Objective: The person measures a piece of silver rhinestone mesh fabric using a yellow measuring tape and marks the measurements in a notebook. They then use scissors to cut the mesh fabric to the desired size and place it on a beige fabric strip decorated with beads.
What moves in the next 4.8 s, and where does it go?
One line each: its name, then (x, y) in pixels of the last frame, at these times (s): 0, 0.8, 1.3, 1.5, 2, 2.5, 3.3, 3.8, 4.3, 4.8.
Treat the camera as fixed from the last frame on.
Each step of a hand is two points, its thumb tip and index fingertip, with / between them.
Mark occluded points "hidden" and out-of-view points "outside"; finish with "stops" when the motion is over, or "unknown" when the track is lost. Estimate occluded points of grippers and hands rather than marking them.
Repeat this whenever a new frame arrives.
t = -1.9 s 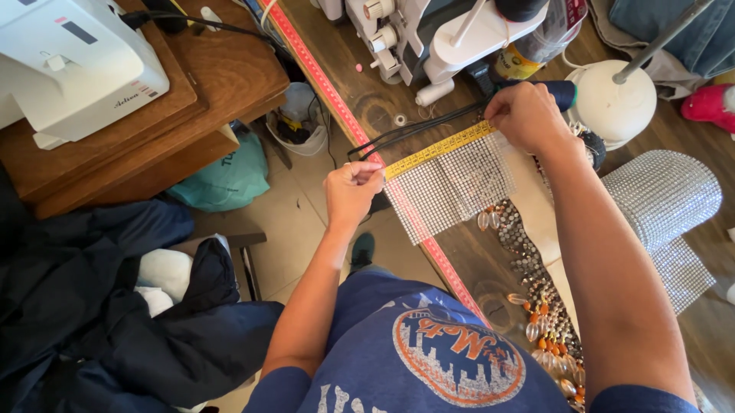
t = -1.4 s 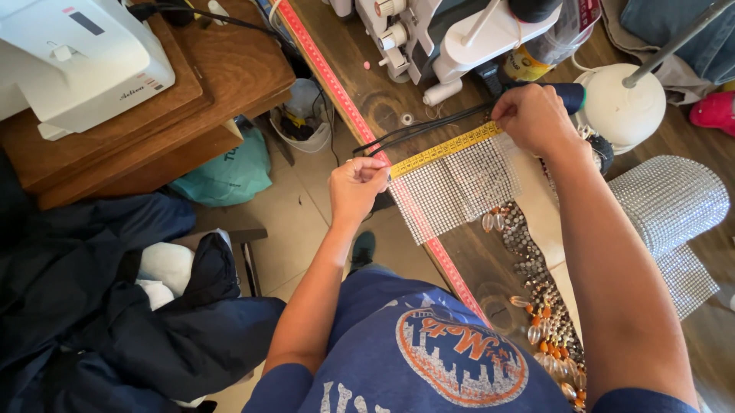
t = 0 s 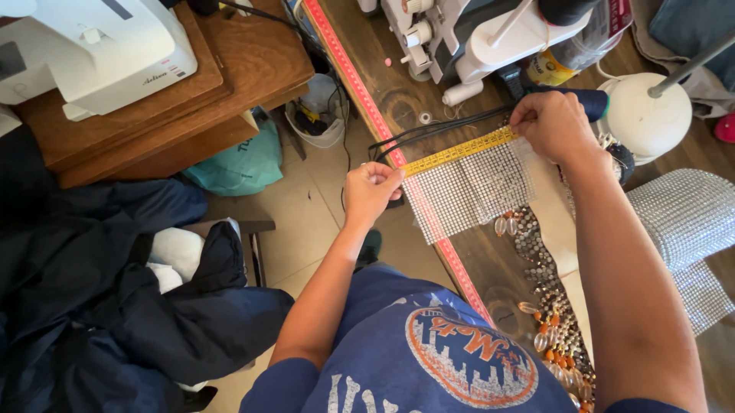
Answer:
yellow measuring tape: (459, 150) (463, 150) (463, 151) (464, 149) (465, 149) (477, 173) (506, 194) (514, 213) stops
left hand: (403, 173)/(396, 178) (402, 174)/(394, 176) (402, 176)/(399, 168) (402, 174)/(396, 169) (401, 174)/(398, 169) (418, 195)/(417, 193) (449, 230)/(449, 233) (452, 238)/(455, 241) (452, 240)/(454, 249) (450, 240)/(456, 247)
right hand: (521, 129)/(512, 126) (520, 129)/(518, 121) (520, 128)/(515, 121) (520, 127)/(516, 121) (521, 129)/(516, 122) (544, 140)/(536, 139) (559, 171)/(554, 167) (587, 185)/(584, 196) (585, 190)/(569, 190) (576, 183)/(564, 185)

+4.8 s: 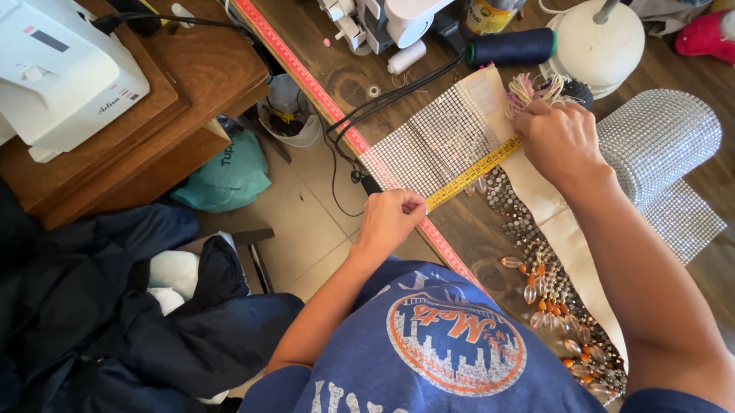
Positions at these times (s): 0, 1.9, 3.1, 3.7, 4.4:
yellow measuring tape: (475, 171) (706, 376) (713, 357) (681, 350) (675, 362)
left hand: (417, 208)/(424, 214) (686, 338)/(701, 325) (628, 197)/(669, 181) (625, 244)/(661, 206) (613, 277)/(662, 254)
right hand: (533, 126)/(523, 131) outside (670, 272)/(673, 270) (723, 273)/(719, 262) (671, 283)/(679, 277)

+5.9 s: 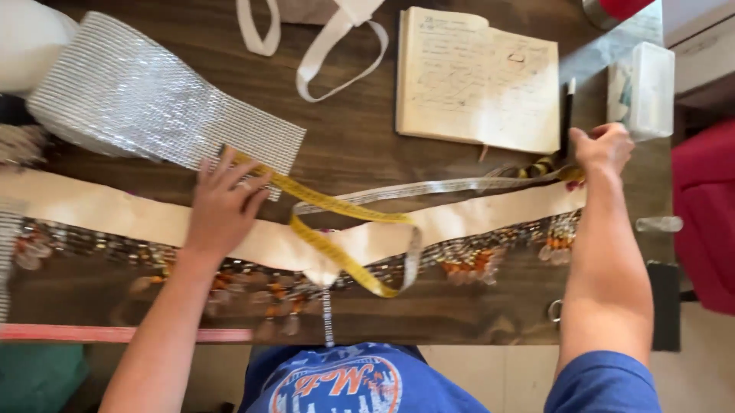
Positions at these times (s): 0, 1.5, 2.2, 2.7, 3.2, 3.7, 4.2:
yellow measuring tape: (373, 235) (378, 217) (353, 217) (350, 196) (57, 329) outside outside
black pen with white cap: (567, 117) (602, 120) (591, 123) (440, 193) (78, 363) outside (6, 279)
left hand: (268, 193)/(273, 177) (274, 195)/(279, 178) (268, 190)/(273, 179) (286, 155)/(282, 152) (48, 343)/(83, 306) outside outside
right hand: (573, 130)/(593, 133) (557, 103)/(563, 124) (572, 113)/(577, 125) unknown

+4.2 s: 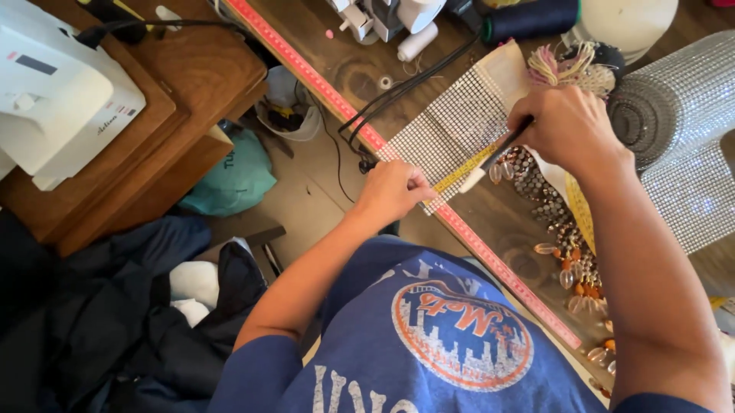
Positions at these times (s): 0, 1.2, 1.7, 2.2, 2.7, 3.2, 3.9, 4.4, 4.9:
yellow measuring tape: (473, 168) (481, 156) (631, 252) (597, 264) (592, 274) (590, 275) (587, 275) (591, 275) (582, 270)
black pen with white cap: (496, 155) (508, 156) outside outside outside outside outside stops
left hand: (436, 194)/(424, 202) (436, 197)/(431, 181) (564, 265)/(565, 259) (566, 264)/(563, 263) (573, 268)/(564, 267) (578, 270)/(561, 267) (573, 267)/(560, 265) (578, 267)/(565, 264) (571, 263)/(554, 261)
right hand: (517, 137)/(512, 131) (551, 112)/(539, 119) outside outside outside outside outside outside outside

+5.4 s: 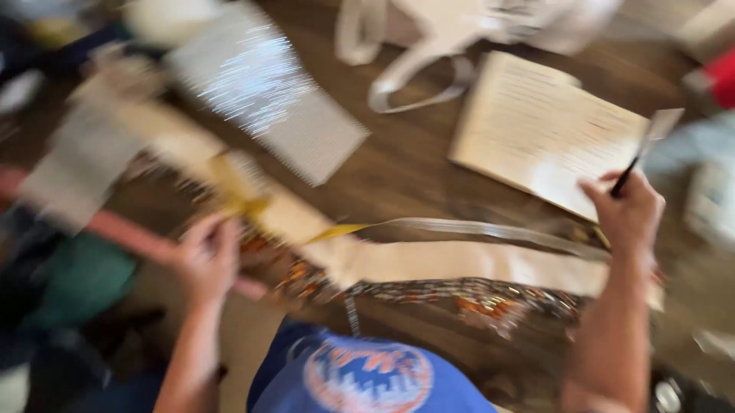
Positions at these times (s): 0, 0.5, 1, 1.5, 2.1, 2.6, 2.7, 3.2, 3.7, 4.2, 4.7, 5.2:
yellow measuring tape: (253, 204) (291, 261) (108, 246) (107, 196) (108, 190) (112, 189) (113, 189) (111, 187) (114, 186) (117, 185) (118, 185) (127, 184)
black pen with white cap: (637, 157) (453, 176) stops
left hand: (230, 227)/(228, 218) (265, 274)/(262, 261) (79, 271)/(77, 269) (72, 245)/(65, 251) (71, 236)/(58, 245) (74, 237)/(61, 246) (76, 236)/(62, 245) (65, 235)/(47, 246) (74, 234)/(51, 244) (75, 232)/(54, 242) (76, 230)/(55, 241) (86, 230)/(70, 236)
right hand: (584, 185)/(600, 186) (320, 278)/(308, 239) (123, 233)/(125, 227) (137, 160)/(146, 159) (145, 149)/(150, 149) (149, 147)/(149, 143) (150, 146)/(151, 141) (158, 141)/(156, 138) (155, 141)/(154, 141) (158, 140)/(156, 139) (157, 141)/(154, 139) (166, 144)/(161, 135)

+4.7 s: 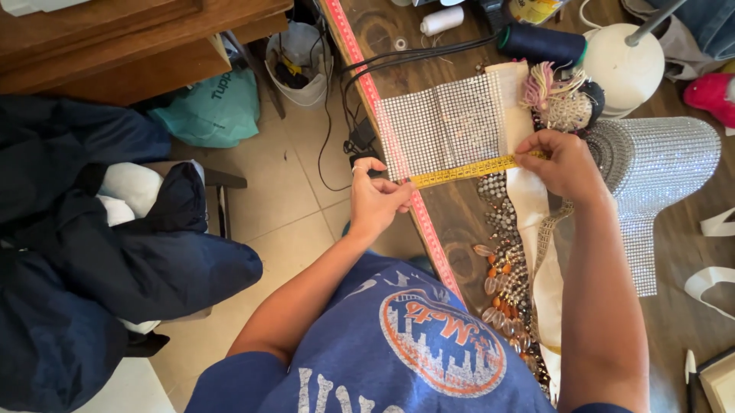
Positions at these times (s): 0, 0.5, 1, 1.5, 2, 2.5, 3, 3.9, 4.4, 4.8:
yellow measuring tape: (466, 171) (465, 170) (464, 171) (465, 171) (466, 170) (465, 170) (465, 170) (510, 192) (609, 367) (607, 355)
left hand: (413, 184)/(384, 173) (411, 185)/(383, 169) (413, 188)/(387, 171) (456, 256)/(452, 215) (346, 134)/(371, 110) (373, 159)/(396, 153) (402, 199)/(421, 201) (480, 214)/(486, 161) (570, 338)/(561, 333) (620, 326)/(612, 316)
right hand: (520, 159)/(518, 155) (518, 163)/(519, 152) (516, 163)/(518, 153) (518, 159)/(519, 155) (519, 159)/(521, 157) (520, 159)/(521, 156) (519, 159)/(520, 151) (531, 196)/(535, 185) (634, 407)/(639, 395) (609, 347)/(607, 344)

